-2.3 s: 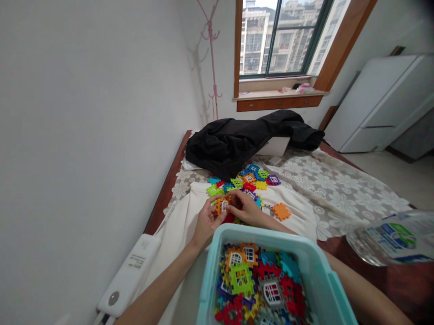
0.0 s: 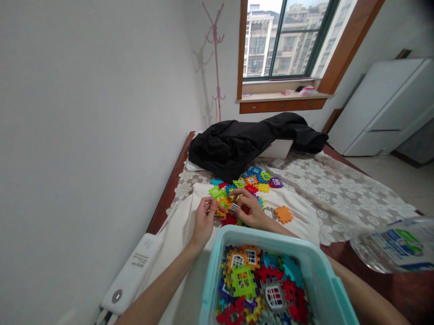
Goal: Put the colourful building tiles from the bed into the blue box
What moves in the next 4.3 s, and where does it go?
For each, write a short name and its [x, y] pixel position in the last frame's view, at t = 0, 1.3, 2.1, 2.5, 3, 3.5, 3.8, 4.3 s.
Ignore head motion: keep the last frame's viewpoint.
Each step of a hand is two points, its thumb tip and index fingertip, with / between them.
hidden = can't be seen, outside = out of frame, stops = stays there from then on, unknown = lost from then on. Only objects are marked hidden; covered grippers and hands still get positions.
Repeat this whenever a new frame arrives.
left hand: [217, 201]/[216, 202] [228, 209]/[225, 199] [229, 210]/[227, 202] [229, 211]/[227, 202] [229, 210]/[227, 202] [231, 213]/[227, 204] [233, 216]/[227, 205] [231, 217]/[225, 204]
right hand: [235, 208]/[242, 213] [231, 208]/[232, 207] [231, 209]/[233, 211] [230, 210]/[232, 212] [230, 208]/[231, 209] [230, 207]/[234, 207] [230, 208]/[234, 208] [229, 211]/[231, 212]

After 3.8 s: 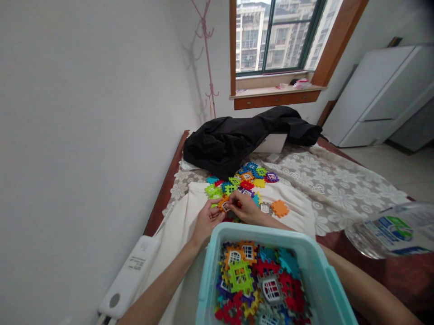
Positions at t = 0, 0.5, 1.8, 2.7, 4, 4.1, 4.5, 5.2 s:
light blue plastic box: [267, 279] [267, 279] [267, 279] [266, 270] [275, 267] stops
orange tile with white window: [222, 205] [221, 205] [220, 207] [236, 186] hidden hidden hidden hidden
plain orange tile: hidden hidden hidden hidden [231, 204] [231, 204] [239, 205] [245, 220]
left hand: [228, 214]/[222, 203] [227, 215]/[221, 202] [222, 206]/[219, 206] [222, 227]/[237, 224] [229, 241]/[230, 249] [229, 240]/[229, 257] stops
right hand: [226, 206]/[230, 206] [225, 209]/[226, 210] [222, 218]/[221, 199] [240, 193]/[233, 181] [271, 236]/[236, 222] [245, 224]/[229, 209] [246, 212]/[231, 207] [255, 222]/[241, 217]

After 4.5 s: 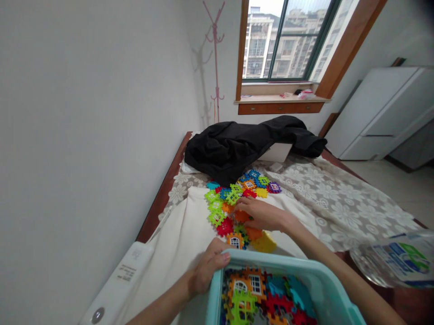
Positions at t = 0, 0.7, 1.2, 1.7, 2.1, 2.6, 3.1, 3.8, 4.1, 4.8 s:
light blue plastic box: [277, 292] [276, 288] [274, 287] [273, 289] [274, 288] [272, 290] [279, 301] stops
plain orange tile: [241, 216] [246, 232] [258, 194] hidden hidden hidden hidden hidden hidden hidden
purple tile with white window: [246, 208] [246, 208] [246, 208] [246, 208] [252, 224] [264, 260] [239, 305] stops
plain orange tile: hidden hidden [241, 230] [241, 230] [241, 230] [241, 230] [241, 230] [234, 230] [232, 230] [276, 234]
dark blue window tile: hidden hidden hidden [245, 244] [245, 244] [245, 244] [245, 244] [245, 244] [250, 249] [267, 267]
left hand: [231, 255]/[230, 276] [231, 258]/[226, 276] [229, 255]/[232, 274] [229, 253]/[231, 277] [229, 252]/[232, 277] [228, 253]/[227, 270] [237, 274]/[223, 287] [238, 273]/[227, 290] [237, 277]/[227, 293] [231, 271]/[230, 280]
right hand: [247, 223]/[232, 216] [256, 234]/[241, 228] [259, 204]/[252, 192] [265, 227]/[246, 200] [254, 199]/[251, 197] [273, 237]/[257, 229] [259, 209]/[255, 210] [241, 261]/[219, 232] [235, 226]/[230, 226] [287, 259]/[255, 237]

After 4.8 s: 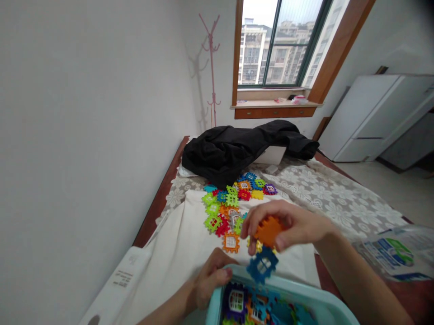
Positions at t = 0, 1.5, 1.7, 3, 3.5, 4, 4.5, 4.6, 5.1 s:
light blue plastic box: [277, 300] [278, 299] [277, 299] [276, 296] [279, 307] [275, 298] [273, 294] stops
plain orange tile: [269, 231] [251, 303] [251, 303] [251, 303] hidden hidden hidden hidden hidden
orange tile with white window: [231, 242] [230, 238] [228, 236] [246, 236] [233, 308] stops
bunch of tiles with yellow top: [262, 243] [262, 243] [262, 243] [262, 243] [262, 243] [251, 243] [258, 245] [258, 244] [281, 222]
left hand: [229, 271]/[228, 282] [235, 272]/[224, 288] [235, 272]/[224, 288] [228, 270]/[230, 274] [232, 271]/[227, 290] [234, 272]/[223, 287] [236, 269]/[229, 290] [236, 269]/[235, 293] [235, 267]/[239, 295]
right hand: [279, 254]/[250, 235] [236, 254]/[222, 223] [235, 243]/[225, 229] [254, 256]/[237, 226] [263, 254]/[254, 233] [255, 255]/[247, 241] [260, 256]/[252, 242] [258, 257]/[251, 243] [280, 228]/[280, 220]

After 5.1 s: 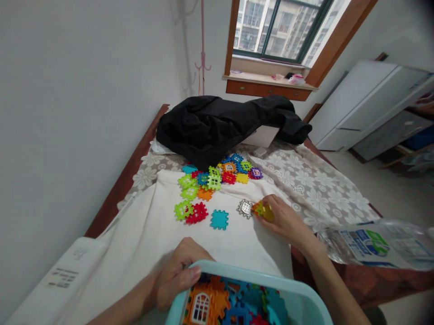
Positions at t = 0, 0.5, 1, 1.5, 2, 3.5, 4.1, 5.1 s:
light blue plastic box: [248, 298] [247, 303] [244, 311] [240, 318] [239, 324] [236, 297] [240, 293] [234, 274]
bunch of tiles with yellow top: [263, 210] [260, 210] [244, 216] [217, 228] [176, 219] [232, 315] [199, 287] [199, 287]
bunch of red and green tiles: hidden hidden hidden hidden hidden [190, 223] [197, 218] [182, 186]
left hand: [205, 273]/[209, 297] [204, 274]/[192, 285] [202, 279]/[191, 290] [201, 286]/[188, 294] [200, 285]/[190, 297] [198, 260]/[192, 275] [191, 259]/[186, 276] [191, 257]/[188, 274]
right hand: [261, 216]/[262, 208] [256, 214]/[257, 203] [246, 219]/[242, 210] [220, 233]/[213, 222] [187, 225]/[177, 213] outside/[208, 322] [200, 230]/[193, 223] [186, 192]/[179, 186]

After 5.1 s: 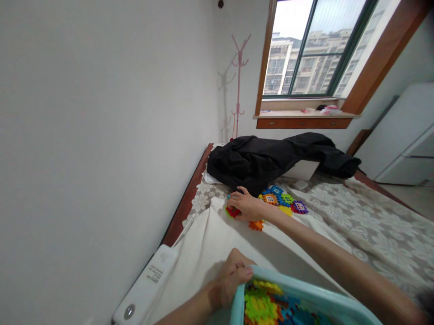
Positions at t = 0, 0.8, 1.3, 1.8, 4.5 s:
light blue plastic box: [295, 302] [302, 309] [305, 312] [302, 305] [295, 292]
bunch of red and green tiles: [233, 209] [238, 180] [306, 319] stops
bunch of blue, green and orange tiles: [254, 211] [254, 211] [254, 211] [253, 214] [257, 226]
left hand: [252, 272]/[248, 293] [250, 270]/[244, 283] [248, 266]/[247, 275] [249, 267]/[244, 278] [248, 264]/[245, 278]
right hand: [235, 216]/[230, 210] [234, 191]/[232, 183] [281, 274]/[259, 237] [251, 224]/[249, 214] [271, 195]/[274, 184]

